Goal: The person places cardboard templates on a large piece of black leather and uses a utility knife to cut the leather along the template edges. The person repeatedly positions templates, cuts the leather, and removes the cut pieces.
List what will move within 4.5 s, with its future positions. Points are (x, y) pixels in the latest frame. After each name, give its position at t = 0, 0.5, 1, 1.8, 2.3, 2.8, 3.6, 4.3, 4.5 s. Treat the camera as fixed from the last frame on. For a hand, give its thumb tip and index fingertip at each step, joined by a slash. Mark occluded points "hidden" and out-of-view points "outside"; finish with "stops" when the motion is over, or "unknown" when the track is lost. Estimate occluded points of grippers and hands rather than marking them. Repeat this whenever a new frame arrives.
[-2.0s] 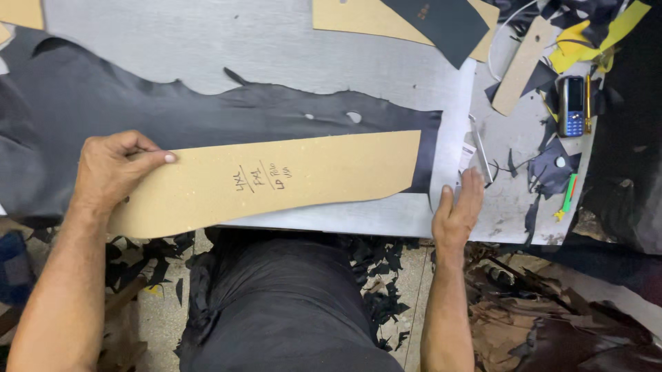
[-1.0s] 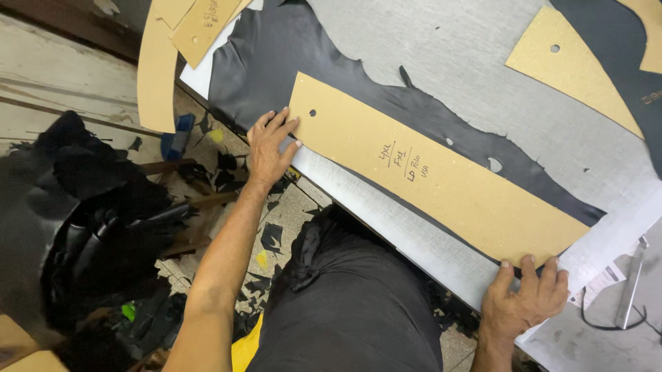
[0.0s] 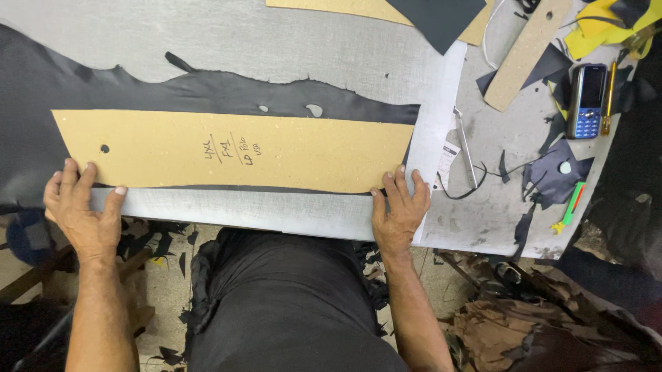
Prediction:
metal utility knife: (467, 151) (467, 151) (291, 94) (101, 107) (326, 123) (460, 145) (415, 147) (416, 251) (337, 236)
left hand: (126, 188)/(94, 167) (116, 185)/(83, 163) (185, 160)/(118, 123) (207, 165)/(135, 126) (191, 180)/(100, 134) (182, 176)/(115, 121) (368, 179)/(405, 134) (377, 176)/(404, 137) (359, 169)/(380, 147)
right hand: (375, 192)/(387, 176) (448, 164)/(469, 150) (318, 108)/(313, 92) (147, 118)/(121, 101) (354, 142)/(332, 122) (472, 155)/(465, 145) (415, 160)/(423, 142) (418, 249)/(408, 233) (351, 250)/(344, 236)

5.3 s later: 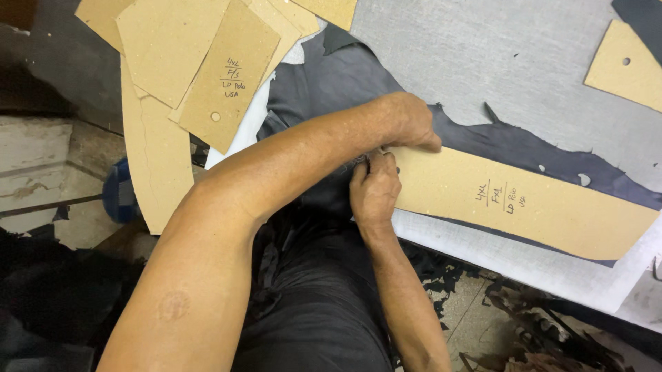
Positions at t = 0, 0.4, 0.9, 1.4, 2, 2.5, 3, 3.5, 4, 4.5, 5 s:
large curved cardboard template: (507, 198) (507, 198) (507, 198) (507, 198) (507, 198) (507, 198) (496, 203) (426, 371) outside hidden hidden
metal utility knife: (369, 165) (374, 175) (379, 208) (426, 221) (470, 230) (594, 260) (595, 251) outside outside (549, 299) outside
wide cut black leather panel: hidden hidden hidden hidden hidden hidden hidden hidden hidden (477, 194) (550, 217)
left hand: (417, 153)/(424, 154) (406, 145)/(424, 153) (383, 164)/(439, 153) (378, 172)/(434, 158) (460, 198)/(505, 191) (452, 189)/(491, 195) (442, 207)/(467, 182) (437, 343)/(458, 345) (405, 280)/(419, 277) (403, 247)/(412, 238) (417, 194)/(415, 165)
right hand: (365, 162)/(369, 150) (369, 172)/(372, 164) (388, 223)/(384, 207) (441, 235)/(428, 214) (486, 251)/(477, 231) (619, 266)/(602, 254) (572, 246)/(579, 254) outside outside (544, 287)/(554, 291) (655, 244)/(658, 259)

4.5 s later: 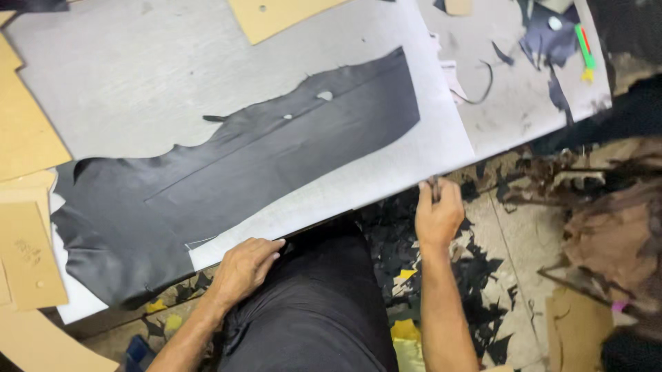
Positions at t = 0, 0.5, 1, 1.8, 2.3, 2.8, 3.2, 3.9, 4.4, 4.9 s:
metal utility knife: (435, 189) (501, 62) (384, 118) outside (414, 18) (431, 61) (451, 70) (376, 119) (357, 83) (352, 160)
long black leather hide: (145, 184) (145, 184) (145, 184) (145, 184) (145, 184) (146, 187) (170, 177) (189, 184) (154, 184) (183, 193)
wide cut black leather panel: (295, 165) (383, 125) (322, 152) outside outside hidden hidden hidden hidden hidden
left hand: (273, 256)/(277, 242) (242, 209)/(216, 191) (277, 180)/(246, 183) outside (151, 115)/(136, 106) (220, 188)/(191, 172) (266, 176)/(222, 156) (170, 216)/(132, 208) (144, 261)/(132, 274) (171, 243)/(159, 253)
right hand: (421, 183)/(434, 179) (479, 68)/(495, 75) (361, 131)/(377, 116) outside (395, 26)/(403, 14) (416, 75)/(432, 74) (436, 82)/(452, 82) (367, 128)/(377, 114) (345, 93)/(364, 83) (348, 170)/(356, 160)

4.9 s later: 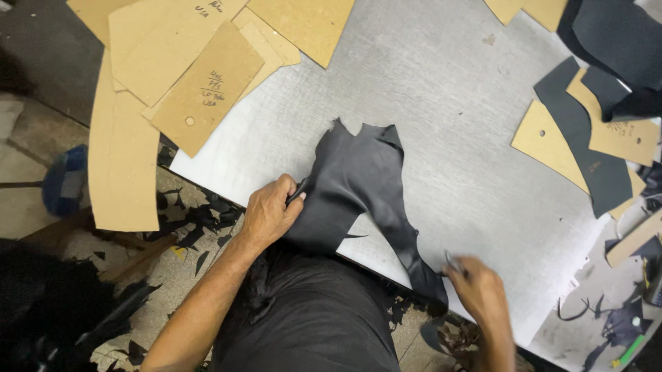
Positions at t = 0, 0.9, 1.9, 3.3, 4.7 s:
metal utility knife: (455, 266) (538, 274) (543, 290) (534, 271) (558, 275)
ragged black leather remnant: hidden (433, 201) (416, 190) (446, 197) (443, 195)
left hand: (302, 193)/(288, 192) (397, 187)/(417, 162) (489, 319)/(512, 290) (469, 256)/(480, 213) (358, 145)/(366, 122)
right hand: (448, 270)/(454, 266) (513, 266)/(511, 272) (527, 274)/(526, 276) (519, 268)/(526, 269) (532, 189)/(549, 172)

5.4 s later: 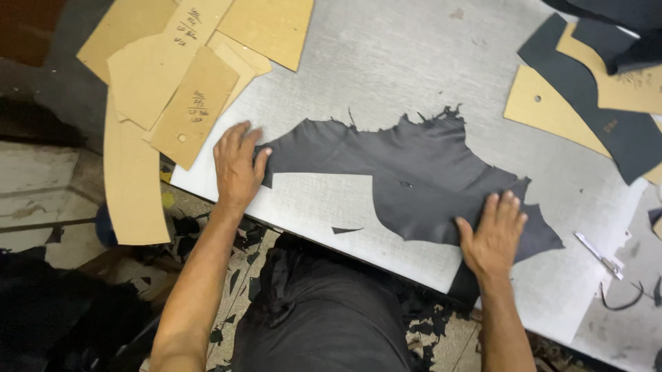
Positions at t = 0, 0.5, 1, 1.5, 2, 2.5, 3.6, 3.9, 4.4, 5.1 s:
metal utility knife: (599, 255) (599, 255) (599, 255) (599, 255) (599, 255) (599, 255) (599, 255) (599, 255) (599, 255) (547, 180)
narrow rectangular cardboard template: (186, 33) (186, 33) (186, 33) (173, 62) (384, 156) (376, 154) (371, 158) (373, 155) stops
left hand: (270, 147)/(261, 126) (263, 155)/(251, 157) (180, 103)/(161, 77) (130, 61)/(123, 64) (317, 152)/(307, 136) (284, 181)/(280, 158) (293, 188)/(294, 163) (283, 186)/(278, 164) (277, 176)/(273, 160) (362, 214)/(353, 182)
right hand: (464, 214)/(503, 191) (491, 188)/(532, 175) (505, 211)/(543, 195) (506, 224)/(544, 208) (503, 231)/(540, 216) (452, 177)/(452, 167) (471, 143)/(474, 135) (450, 177)/(454, 165) (447, 174)/(453, 160) (539, 193)/(541, 184)

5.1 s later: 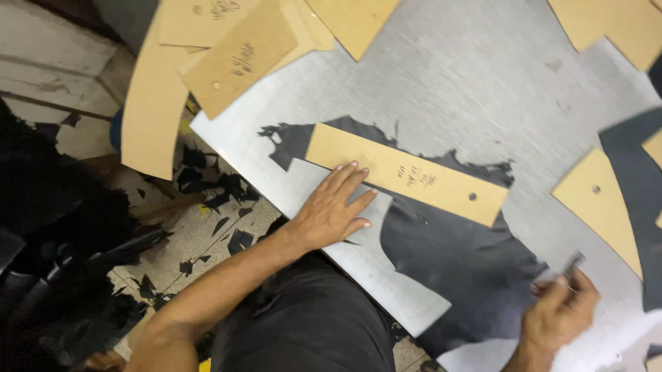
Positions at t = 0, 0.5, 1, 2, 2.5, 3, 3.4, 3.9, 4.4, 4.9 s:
metal utility knife: (570, 273) (338, 126) (529, 204) (484, 253) (331, 171) (315, 182) (329, 189) (507, 241) (487, 208) (573, 228)
narrow rectangular cardboard template: (407, 175) (407, 175) (407, 175) (407, 175) (407, 175) (407, 175) (407, 175) (407, 175) (389, 39) (365, 37)
narrow cut black leather strip: hidden hidden hidden hidden hidden hidden hidden hidden (393, 172) (465, 201)
left hand: (369, 227)/(373, 192) (375, 224)/(375, 182) (357, 212)/(364, 177) (446, 220)/(482, 204) (388, 164)/(390, 160) (388, 166)/(396, 171) (359, 165)/(402, 168) (334, 151)/(384, 164) (321, 76)/(336, 66) (346, 146)/(361, 135)
right hand: (554, 279)/(560, 271) (355, 144)/(341, 122) (527, 222)/(520, 195) (478, 266)/(489, 252) (329, 187)/(337, 175) (315, 186)/(320, 175) (337, 206)/(332, 184) (507, 265)/(499, 232) (471, 208)/(492, 206) (552, 231)/(576, 228)

